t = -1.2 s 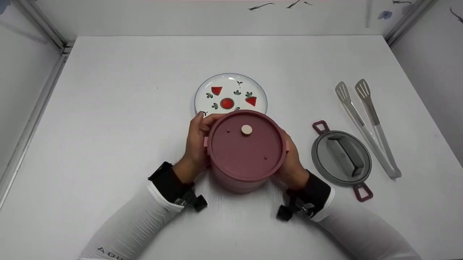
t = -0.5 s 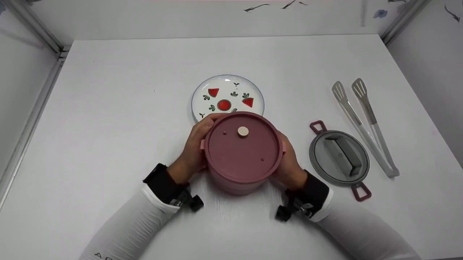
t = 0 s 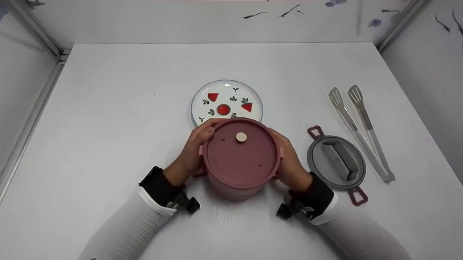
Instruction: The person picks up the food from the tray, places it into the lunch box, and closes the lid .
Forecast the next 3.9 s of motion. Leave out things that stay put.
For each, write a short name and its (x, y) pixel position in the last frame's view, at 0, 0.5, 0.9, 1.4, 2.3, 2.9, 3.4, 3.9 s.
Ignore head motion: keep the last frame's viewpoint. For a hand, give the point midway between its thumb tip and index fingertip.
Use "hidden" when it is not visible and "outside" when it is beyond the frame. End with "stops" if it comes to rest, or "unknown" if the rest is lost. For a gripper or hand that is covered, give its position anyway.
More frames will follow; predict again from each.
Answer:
transparent gray lid with handle and red clasps: (336, 163) (336, 163) (335, 164) (320, 145) (239, 155) (233, 154) (234, 152) (237, 150)
right hand: (263, 130) (312, 133) (328, 145) (309, 126) (225, 146) (217, 146) (218, 144) (220, 142)

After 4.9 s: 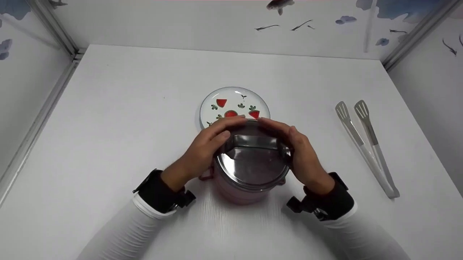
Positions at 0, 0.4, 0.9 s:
right hand: (277, 124) (270, 131) (270, 131)

